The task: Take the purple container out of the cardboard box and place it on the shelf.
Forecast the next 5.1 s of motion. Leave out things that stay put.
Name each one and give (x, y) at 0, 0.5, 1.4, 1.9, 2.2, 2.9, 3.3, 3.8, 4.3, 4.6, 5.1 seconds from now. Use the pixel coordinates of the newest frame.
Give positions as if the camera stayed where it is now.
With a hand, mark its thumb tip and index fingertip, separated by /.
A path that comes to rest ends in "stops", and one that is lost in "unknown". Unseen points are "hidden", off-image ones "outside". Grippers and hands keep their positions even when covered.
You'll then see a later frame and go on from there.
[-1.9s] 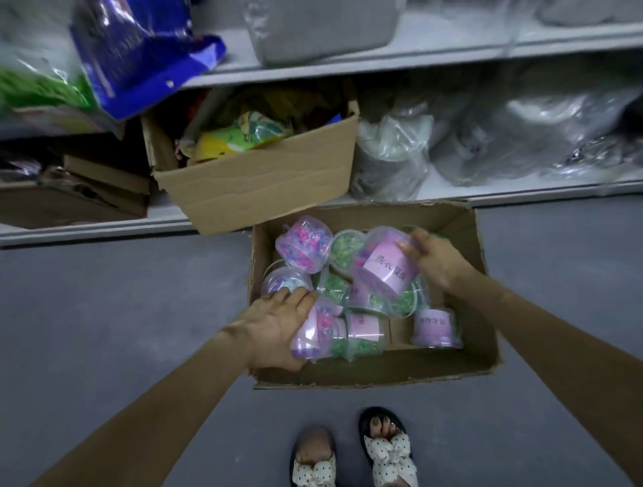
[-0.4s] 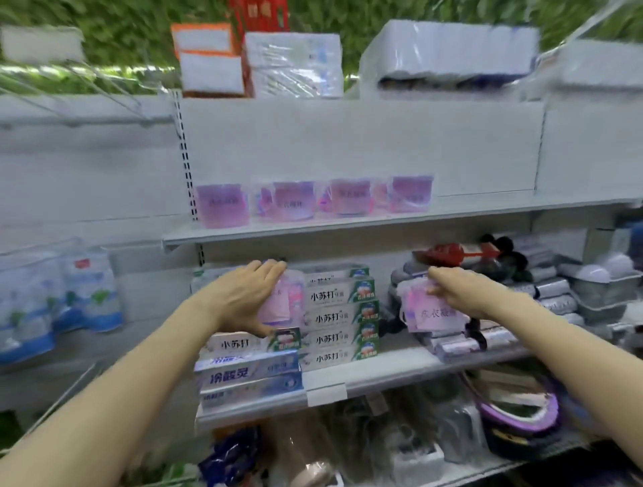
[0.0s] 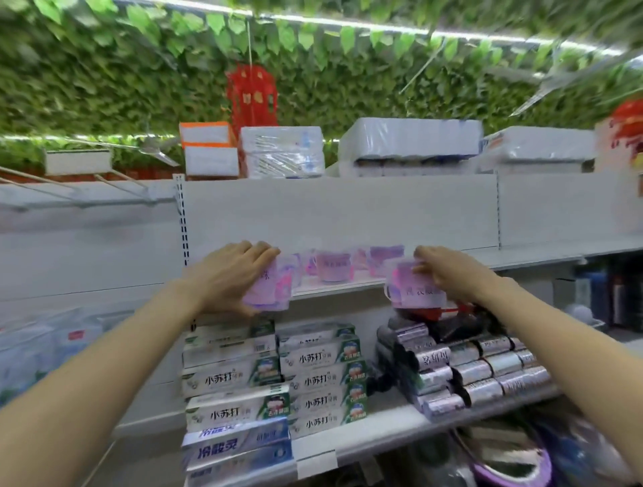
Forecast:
purple tub of laundry pods: (414, 283) (485, 230) (512, 238) (453, 238) (419, 247) (444, 244) (444, 244) hidden hidden hidden hidden
purple tub of laundry pods: (270, 283) (339, 226) (386, 209) (389, 212) (387, 215) (411, 213) (440, 217) (428, 249) (420, 255) stops
left hand: (255, 324)/(262, 257) (333, 264)/(335, 198) (392, 231)/(393, 183) (397, 230)/(395, 188) (398, 232)/(395, 192) (415, 228)/(420, 188) (440, 233)/(453, 185) (428, 214)/(405, 188) (369, 232)/(358, 202) (368, 247)/(352, 220) (386, 257)/(365, 231)
right hand: (431, 271)/(421, 264) (508, 214)/(494, 208) (529, 227)/(520, 224) (452, 228)/(454, 228) (421, 239)/(414, 235) (416, 234)/(423, 192) (447, 235)/(448, 198) (439, 261)/(432, 231) (443, 252)/(432, 233) (453, 255)/(449, 239) (499, 263)/(494, 244)

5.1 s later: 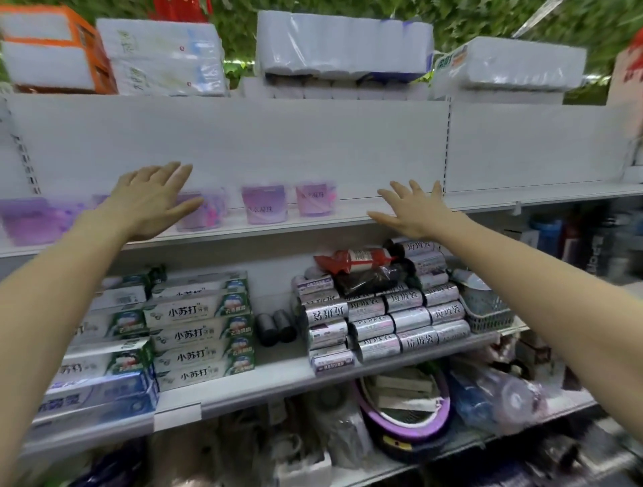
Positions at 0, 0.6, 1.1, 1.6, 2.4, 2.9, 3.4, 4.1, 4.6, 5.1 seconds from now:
left hand: (202, 199)/(189, 163) outside outside outside outside outside outside outside outside outside
right hand: (370, 212)/(379, 187) (328, 254)/(340, 213) (170, 290)/(209, 240) (167, 354)/(191, 313) outside outside outside outside outside outside

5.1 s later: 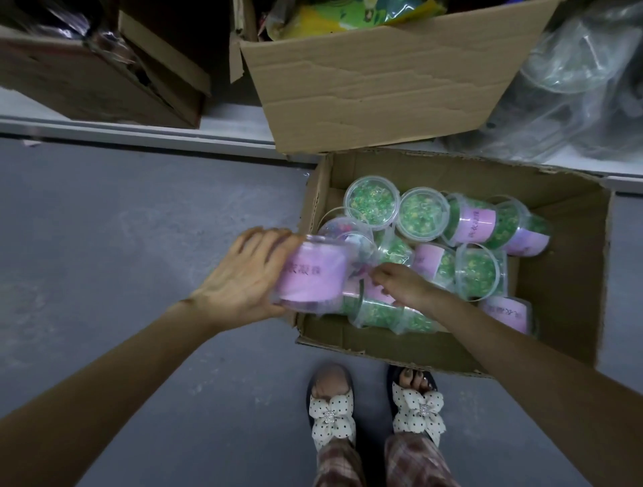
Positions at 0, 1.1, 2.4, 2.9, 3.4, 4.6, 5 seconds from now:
purple tub of laundry pods: (314, 273) (256, 272) hidden hidden hidden hidden hidden
purple tub of laundry pods: (348, 236) (346, 275) hidden hidden hidden hidden hidden
left hand: (284, 311)/(292, 233) (236, 305)/(235, 239) unknown
right hand: (369, 267)/(366, 274) (348, 305)/(364, 236) unknown

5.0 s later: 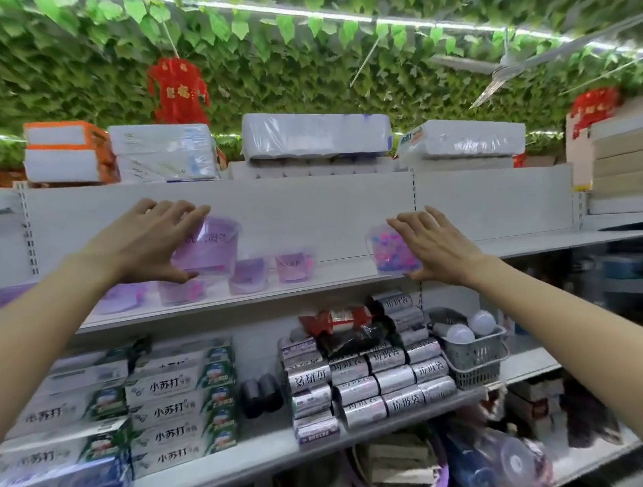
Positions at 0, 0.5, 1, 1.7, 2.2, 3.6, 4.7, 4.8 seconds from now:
purple tub of laundry pods: (208, 245) (244, 231) (261, 221) (282, 223) (283, 228) (341, 238) (336, 261) (337, 259)
purple tub of laundry pods: (394, 249) (372, 242) (351, 251) (344, 256) (342, 255) hidden hidden hidden
left hand: (192, 280)/(199, 207) (235, 255)/(244, 200) (258, 240)/(266, 193) (293, 236)/(288, 196) (293, 242)/(288, 201) (334, 256)/(340, 210) (263, 244)/(244, 221) (249, 240)/(228, 216)
right hand: (416, 289)/(401, 226) (374, 260)/(371, 217) (337, 262)/(336, 233) (353, 255)/(350, 241) (338, 257)/(345, 241) (350, 254)/(356, 212) (349, 260)/(339, 241) (344, 256)/(341, 239)

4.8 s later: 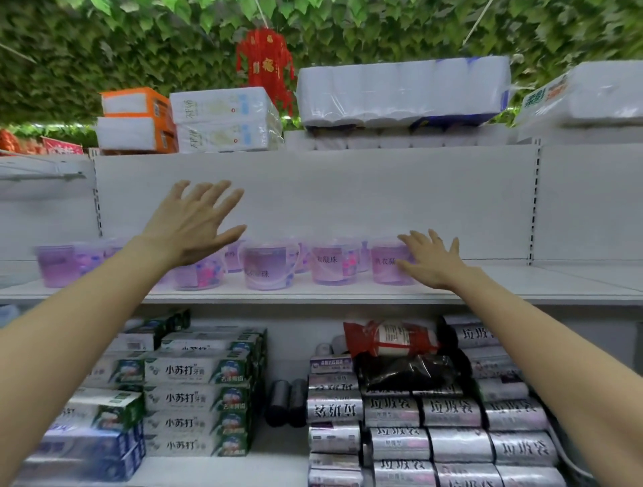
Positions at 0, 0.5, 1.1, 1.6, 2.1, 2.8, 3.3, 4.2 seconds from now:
left hand: (248, 222)/(235, 188) (179, 252)/(167, 218) (107, 325)/(100, 270) outside outside outside outside outside
right hand: (398, 260)/(400, 233) (383, 280)/(405, 242) (385, 314)/(406, 269) (243, 397)/(266, 334) (22, 453)/(86, 375) (65, 411)/(108, 362) (100, 407)/(146, 368) outside

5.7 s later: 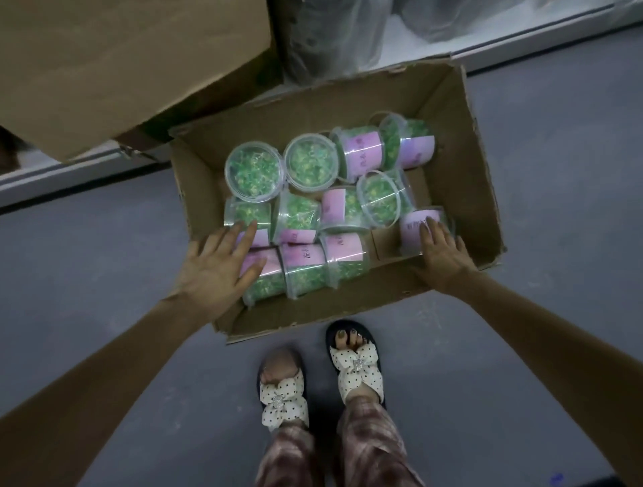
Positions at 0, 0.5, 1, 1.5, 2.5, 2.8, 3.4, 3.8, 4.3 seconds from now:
green pod tub with pink label: (423, 231) (418, 235) (408, 204) (313, 178) (242, 244) (247, 256) (228, 254) (88, 185) hidden
green pod tub with pink label: (345, 257) (345, 257) (345, 257) (345, 257) (340, 252) (340, 252) (372, 259) (426, 221) hidden
left hand: (262, 259)/(250, 224) (284, 260)/(267, 243) (295, 233)/(279, 187) (282, 264)/(278, 183) (222, 289)/(216, 221) (231, 295)/(225, 232) (208, 301)/(208, 220) (44, 307)/(42, 108) unknown
right hand: (410, 262)/(421, 221) (416, 248)/(422, 205) (403, 200)/(444, 176) (323, 172)/(310, 203) (326, 252)/(335, 241) (318, 254)/(359, 234) (356, 247)/(393, 230) (423, 152)/(444, 192) unknown

